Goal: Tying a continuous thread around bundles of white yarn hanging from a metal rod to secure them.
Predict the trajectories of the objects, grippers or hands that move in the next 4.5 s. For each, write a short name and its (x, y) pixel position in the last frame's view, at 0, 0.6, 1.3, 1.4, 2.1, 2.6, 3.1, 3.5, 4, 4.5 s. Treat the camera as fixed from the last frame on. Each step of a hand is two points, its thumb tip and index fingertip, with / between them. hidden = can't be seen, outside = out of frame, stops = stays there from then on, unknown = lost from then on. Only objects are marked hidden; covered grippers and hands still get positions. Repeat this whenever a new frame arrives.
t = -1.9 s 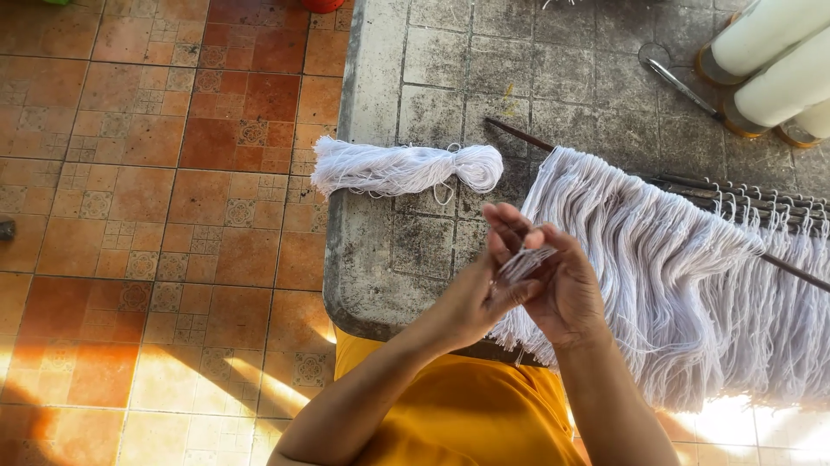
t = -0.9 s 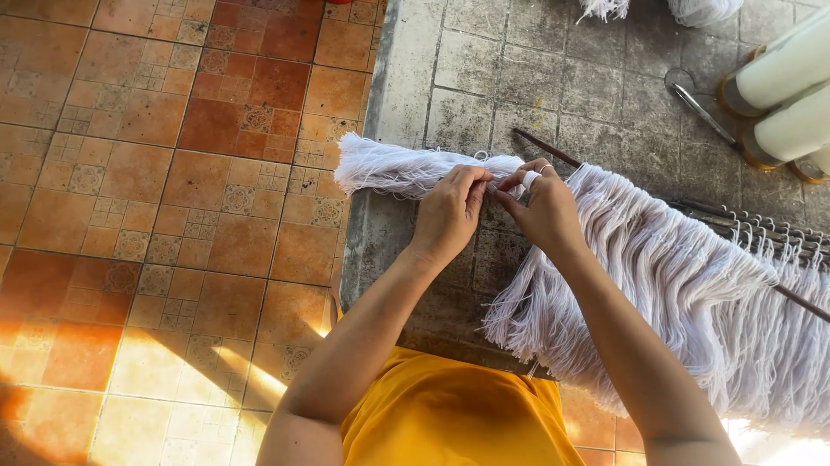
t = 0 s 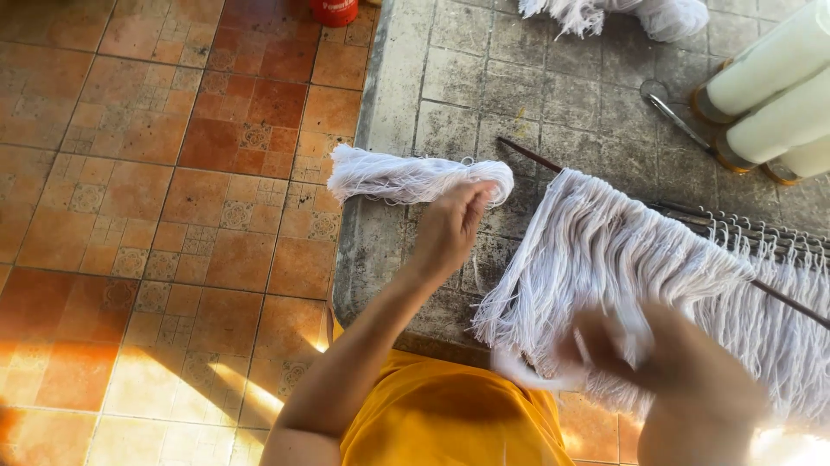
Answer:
bunch of looped white threads: (630, 334) (603, 245) (636, 243) (634, 244) (646, 248) (648, 252) (643, 252) (644, 249) (633, 251) (552, 279)
white thread strand: (477, 265) (515, 271) (502, 257) (510, 259) (505, 256) (492, 261) (486, 265) (490, 263) (488, 263) (567, 260)
left hand: (485, 197)/(496, 188) (476, 270)/(497, 260) (408, 240)/(406, 237) (423, 250)/(418, 247) (399, 252)/(392, 251) (383, 264)/(377, 265) (377, 258)/(371, 266) (380, 268)/(375, 271) (397, 275)/(389, 273) (450, 250)/(473, 246)
right hand: (536, 279)/(540, 281) (569, 256)/(563, 246) (598, 242)/(607, 244) (597, 242)/(606, 244) (609, 242)/(616, 245) (596, 251)/(610, 250) (592, 251)/(608, 252) (598, 254)/(610, 250) (582, 255)/(596, 250) (498, 295)/(503, 300)

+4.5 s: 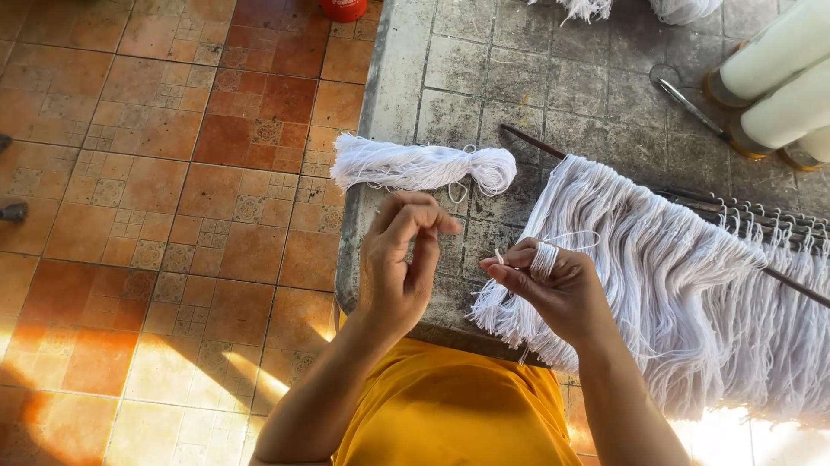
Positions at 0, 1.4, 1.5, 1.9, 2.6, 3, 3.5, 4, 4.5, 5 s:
bunch of looped white threads: (545, 259) (546, 235) (545, 251) (572, 252) (555, 248) (556, 236) (556, 246) (571, 254) (566, 246) (540, 260)
white thread strand: (560, 239) (487, 255) (476, 261) (457, 282) (516, 253) (520, 250) (500, 244) (516, 250) (518, 250) (537, 234)
left hand: (440, 228)/(463, 224) (482, 280)/(477, 286) (501, 296)/(497, 298) (509, 262)/(509, 258) (506, 246)/(503, 250) (510, 248)/(514, 245) (481, 237)/(484, 245) (500, 263)/(498, 269) (495, 272)/(494, 273) (527, 248)/(520, 236)
right hand: (490, 276)/(496, 281) (491, 244)/(489, 238) (486, 266)/(484, 261) (513, 265)/(517, 258) (517, 259)/(520, 258) (537, 240)/(523, 253) (525, 244)/(513, 257) (516, 247)/(519, 242) (513, 256)/(514, 251) (545, 244)/(534, 256)

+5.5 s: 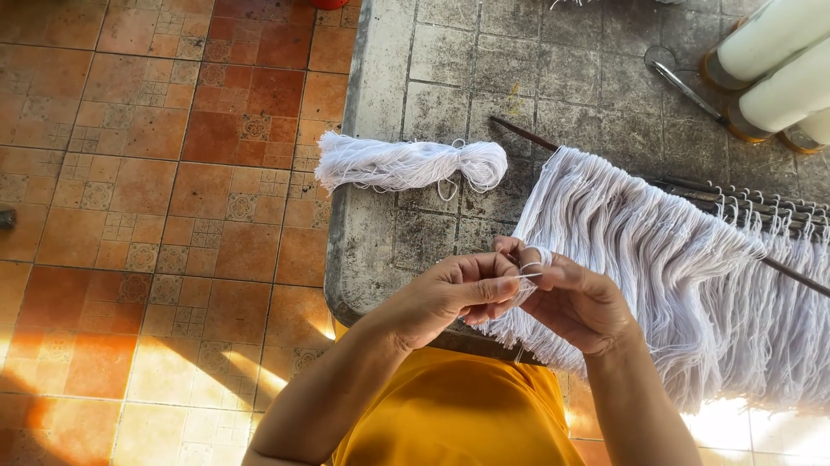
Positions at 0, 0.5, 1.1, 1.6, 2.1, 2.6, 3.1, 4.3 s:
bunch of looped white threads: (534, 272) (516, 265) (525, 256) (527, 188) (519, 202) (558, 209) (647, 207) (468, 247)
white thread strand: hidden hidden hidden hidden (468, 200) (479, 292) (511, 256) (526, 241)
left hand: (515, 282)/(509, 296) (520, 272)/(509, 247) (527, 271)/(525, 275) (458, 179)/(458, 173) (441, 174)/(453, 165) (496, 238)/(526, 227) (393, 234)/(395, 223) (423, 241)/(423, 243)
right hand: (545, 267)/(538, 274) (558, 233)/(516, 229) (556, 219)/(533, 226) (487, 199)/(492, 199) (485, 227)/(489, 232) (507, 227)/(511, 216) (601, 212)/(608, 217) (437, 259)/(437, 257)

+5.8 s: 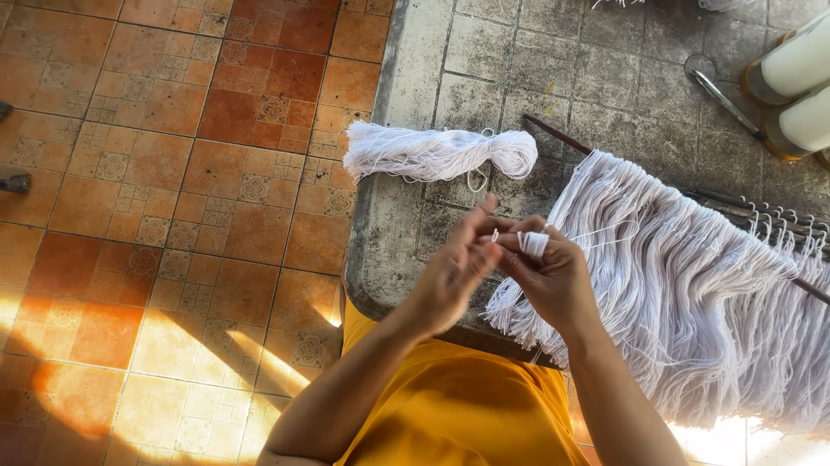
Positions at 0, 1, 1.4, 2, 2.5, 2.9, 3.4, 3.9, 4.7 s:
bunch of looped white threads: (533, 243) (564, 218) (608, 252) (614, 246) (604, 238) (595, 236) (587, 228) (571, 241) (598, 244)
white thread strand: (577, 237) (502, 245) (457, 328) (554, 243) (555, 244) (555, 236) (545, 242) (540, 230) (525, 237)
left hand: (502, 247)/(505, 207) (490, 281)/(496, 283) (529, 261)/(531, 258) (544, 238)/(540, 242) (550, 252)/(555, 247) (549, 242)/(551, 242) (536, 240)/(533, 245) (541, 238)/(545, 243) (509, 230)/(502, 219)
right hand: (481, 256)/(483, 257) (495, 231)/(500, 219) (534, 276)/(540, 257) (545, 256)/(549, 249) (566, 243)/(555, 242) (564, 243)/(552, 240) (568, 226)/(551, 229) (541, 244)/(528, 237) (550, 234)/(543, 244)

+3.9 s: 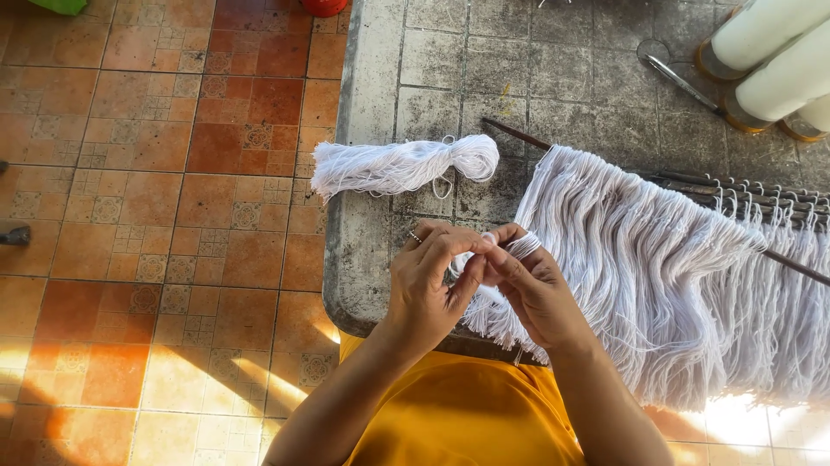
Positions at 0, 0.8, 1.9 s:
bunch of looped white threads: (523, 247) (553, 247) (520, 256)
left hand: (485, 250)/(486, 255) (452, 245)/(444, 236) (474, 211)/(476, 194)
right hand: (493, 253)/(482, 247) (505, 241)/(501, 251) (476, 266)/(469, 262)

